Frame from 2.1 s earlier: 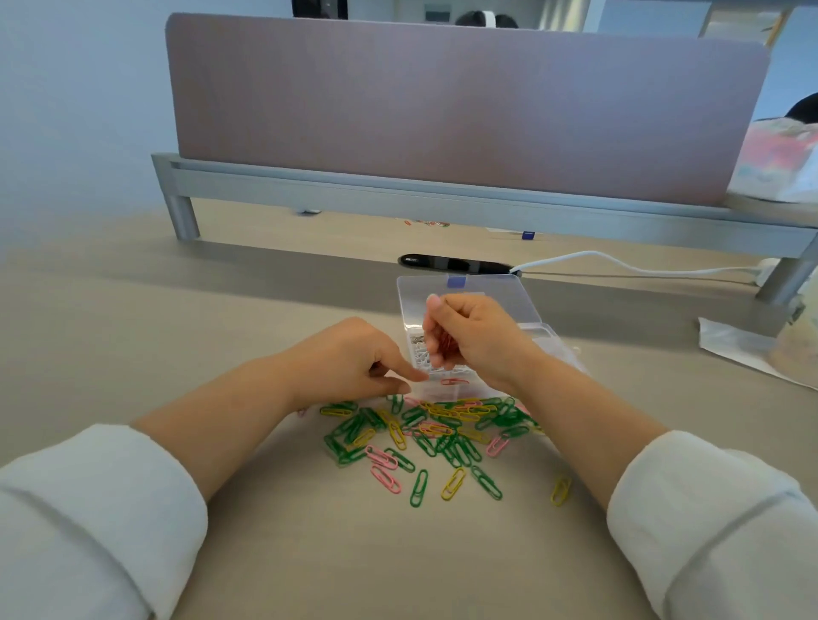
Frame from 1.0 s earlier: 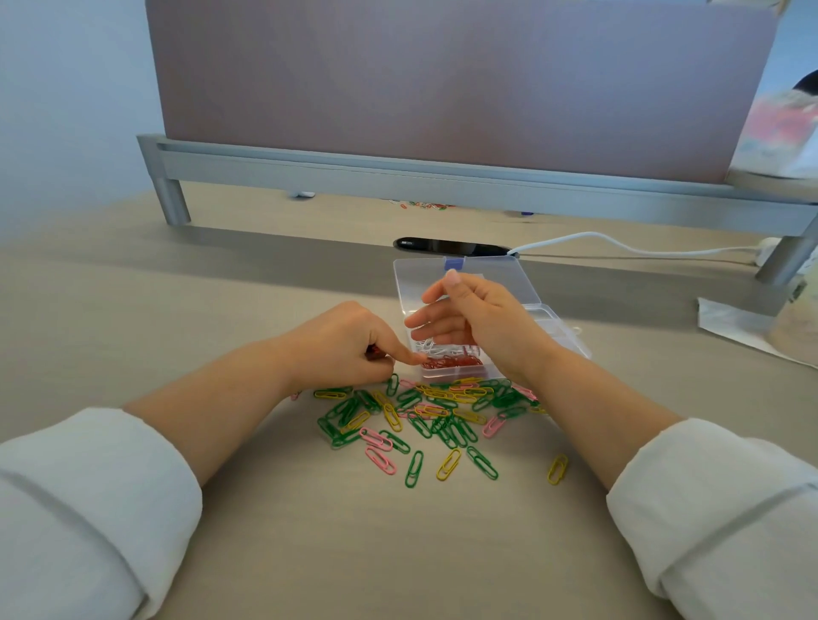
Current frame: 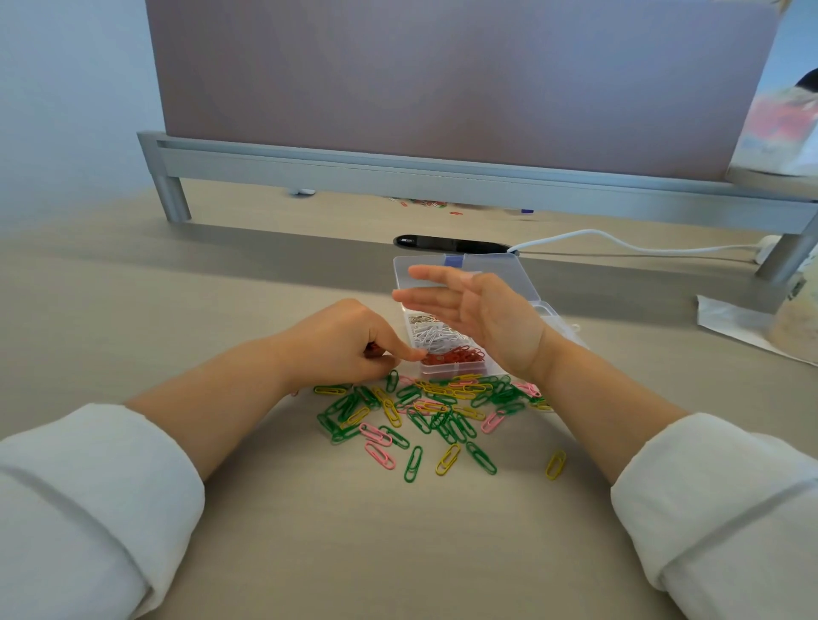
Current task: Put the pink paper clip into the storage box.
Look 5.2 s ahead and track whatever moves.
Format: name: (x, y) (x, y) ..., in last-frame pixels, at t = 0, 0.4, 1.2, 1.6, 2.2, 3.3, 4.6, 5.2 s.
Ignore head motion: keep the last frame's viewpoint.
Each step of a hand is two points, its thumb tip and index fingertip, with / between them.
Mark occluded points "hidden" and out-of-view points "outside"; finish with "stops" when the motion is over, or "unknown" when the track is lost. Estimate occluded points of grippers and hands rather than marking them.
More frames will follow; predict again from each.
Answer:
clear plastic storage box: (481, 321) (481, 321) (481, 321) (481, 321) (481, 321) (474, 314) (474, 305) (474, 305)
left hand: (392, 356)/(424, 354) (396, 336)/(420, 338) (448, 260)/(465, 295) (444, 288)/(469, 279) (428, 304)/(456, 265) (401, 339)/(419, 351) (323, 340)/(337, 338) (349, 364)/(365, 360)
right hand: (456, 279)/(403, 272) (471, 304)/(454, 306) (447, 376)/(444, 283) (446, 371)/(450, 279) (445, 367)/(449, 287) (442, 358)/(431, 337) (413, 341)/(391, 336) (407, 369)/(404, 366)

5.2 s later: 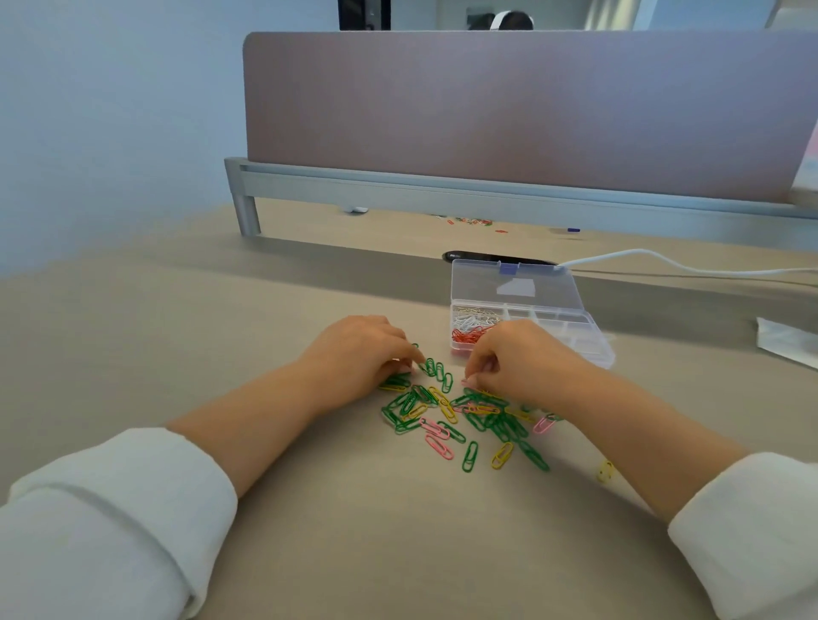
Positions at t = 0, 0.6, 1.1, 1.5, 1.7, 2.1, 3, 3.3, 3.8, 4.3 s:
left hand: (407, 365)/(422, 363) (369, 321)/(391, 332) (369, 377)/(374, 373) (379, 369)/(377, 364) (379, 384)/(375, 374) (375, 361)/(371, 362) (390, 363)/(380, 370) (399, 356)/(421, 351) (413, 356)/(434, 373) (426, 391)/(428, 385)
right hand: (461, 373)/(458, 370) (453, 381)/(457, 382) (454, 367)/(458, 376) (481, 367)/(422, 368) (441, 361)/(415, 371) (443, 382)/(440, 380) (444, 388)/(439, 391) (433, 392)/(437, 385) (468, 365)/(465, 367) (468, 408)/(483, 403)

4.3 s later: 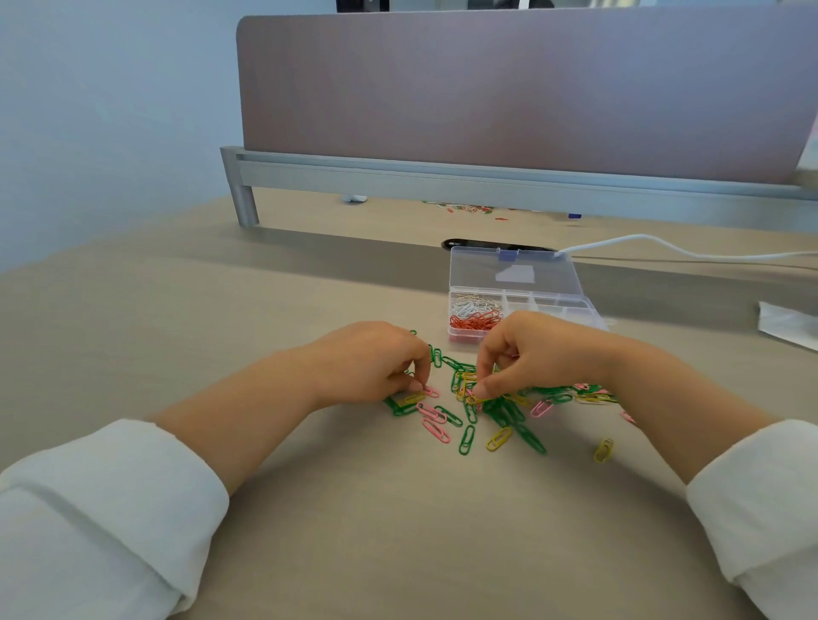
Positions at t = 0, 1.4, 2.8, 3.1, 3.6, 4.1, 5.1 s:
left hand: (423, 376)/(426, 371) (429, 335)/(428, 369) (412, 352)/(434, 377) (416, 364)/(448, 385) (469, 376)/(411, 391) (452, 442)/(453, 435) (599, 325)/(558, 359)
right hand: (466, 393)/(481, 387) (474, 344)/(478, 356) (480, 359)/(458, 373) (480, 354)/(464, 367) (480, 335)/(501, 355) (480, 371)/(482, 374) (627, 348)/(618, 359)

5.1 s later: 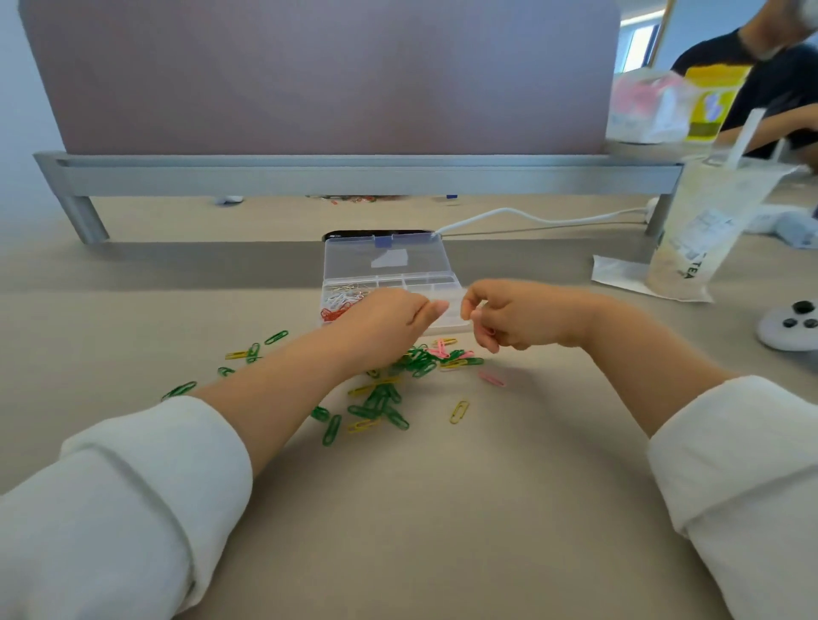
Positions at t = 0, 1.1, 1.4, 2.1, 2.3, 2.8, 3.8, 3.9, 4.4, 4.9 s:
pink paper clip: hidden hidden hidden hidden (464, 358) (464, 358) (461, 292) hidden hidden hidden
left hand: (447, 297)/(417, 334) (434, 330)/(424, 338) (425, 312)/(421, 326) (418, 295)/(419, 312) (407, 291)/(423, 293) (408, 267)/(401, 312) (411, 331)/(404, 323) (409, 332)/(406, 324) (399, 288)/(388, 301) (385, 309)/(394, 314)
right hand: (477, 313)/(468, 325) (467, 349)/(471, 356) (478, 334)/(454, 343) (449, 354)/(455, 351) (449, 324)/(460, 334) (454, 339)/(457, 333) (452, 291)/(459, 303) (450, 292)/(446, 296) (453, 291)/(444, 290) (446, 318)/(434, 316)

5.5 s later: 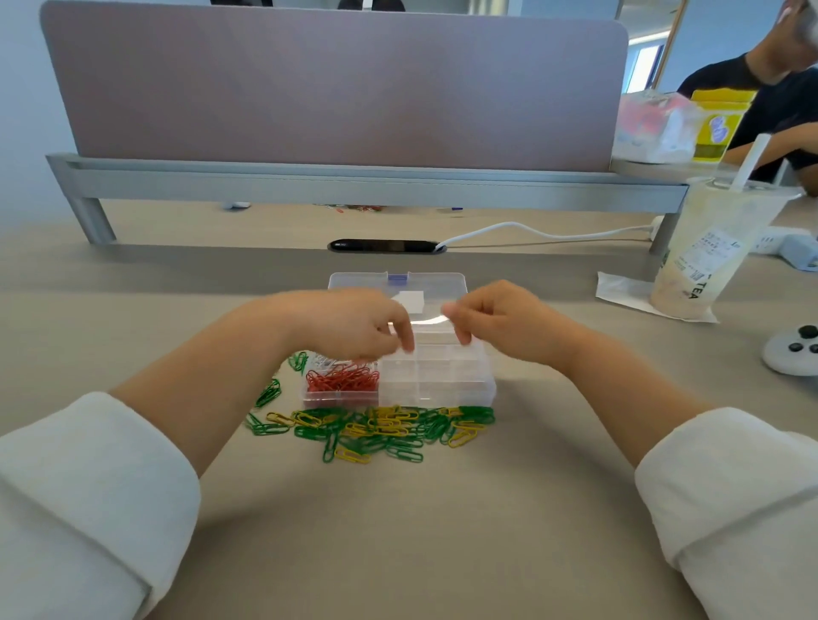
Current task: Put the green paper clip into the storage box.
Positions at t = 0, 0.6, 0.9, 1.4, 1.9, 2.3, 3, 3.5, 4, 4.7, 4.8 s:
clear plastic storage box: (399, 348) (397, 347) (397, 347) (397, 347) (397, 347) (397, 347) (397, 347) (397, 347) (398, 345) (383, 307) (385, 305)
left hand: (400, 334)/(414, 346) (385, 318)/(398, 316) (386, 319)/(398, 319) (404, 305)/(404, 305) (441, 302)/(435, 311) (447, 278)/(445, 287) (443, 295)/(473, 295) (434, 299)/(466, 287) (444, 338)/(434, 333) (396, 333)/(403, 309) (399, 331)/(398, 315)
right hand: (436, 306)/(466, 343) (430, 302)/(413, 308) (430, 309)/(415, 309) (460, 280)/(435, 269) (466, 290)/(446, 266) (491, 293)/(473, 272) (493, 297)/(480, 277) (498, 297)/(485, 278) (460, 288)/(460, 294) (440, 331)/(434, 328) (443, 328)/(437, 328)

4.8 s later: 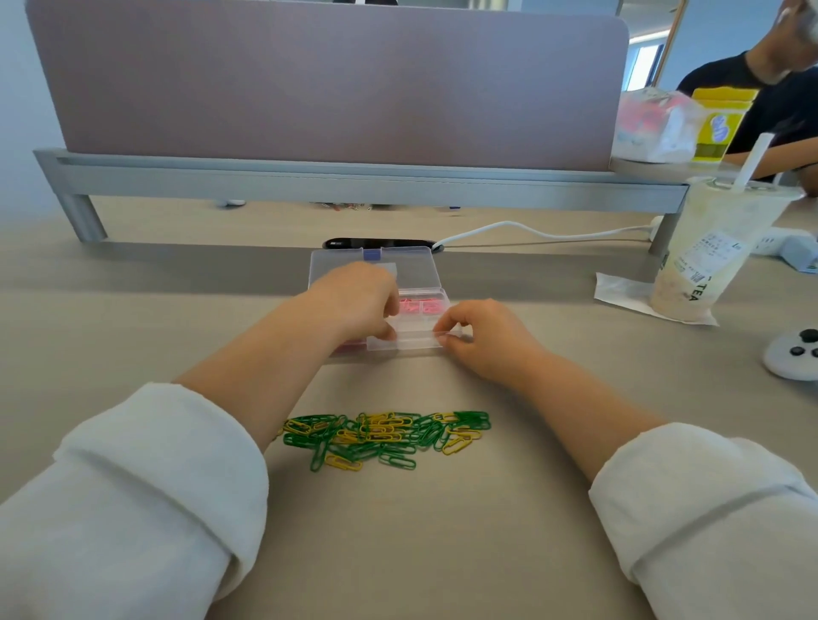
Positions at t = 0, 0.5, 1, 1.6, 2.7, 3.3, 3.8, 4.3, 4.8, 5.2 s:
green paper clip: (168, 399) (168, 399) (146, 407) (189, 397) hidden hidden hidden hidden hidden hidden
green paper clip: hidden hidden hidden (274, 376) (281, 353) hidden hidden hidden hidden hidden
green paper clip: hidden hidden hidden (292, 382) (292, 382) (292, 382) (297, 374) (288, 385) (283, 345) hidden
green paper clip: hidden hidden hidden hidden hidden (258, 372) (251, 369) (245, 381) (228, 353) hidden
left hand: (393, 333)/(393, 316) (271, 342)/(281, 338) (206, 388)/(189, 373) (209, 400)/(234, 369) (221, 329)/(240, 336) (241, 334)/(238, 344) (234, 350)/(258, 346) (238, 367)/(241, 363) (217, 342)/(231, 346) (234, 334)/(206, 369)
right hand: (438, 330)/(432, 329) (422, 319)/(414, 317) (286, 364)/(227, 323) (318, 361)/(256, 362) (277, 354)/(271, 353) (298, 329)/(310, 359) (289, 371)/(313, 359) (304, 375)/(321, 384) (297, 347)/(273, 362) (269, 322)/(302, 360)

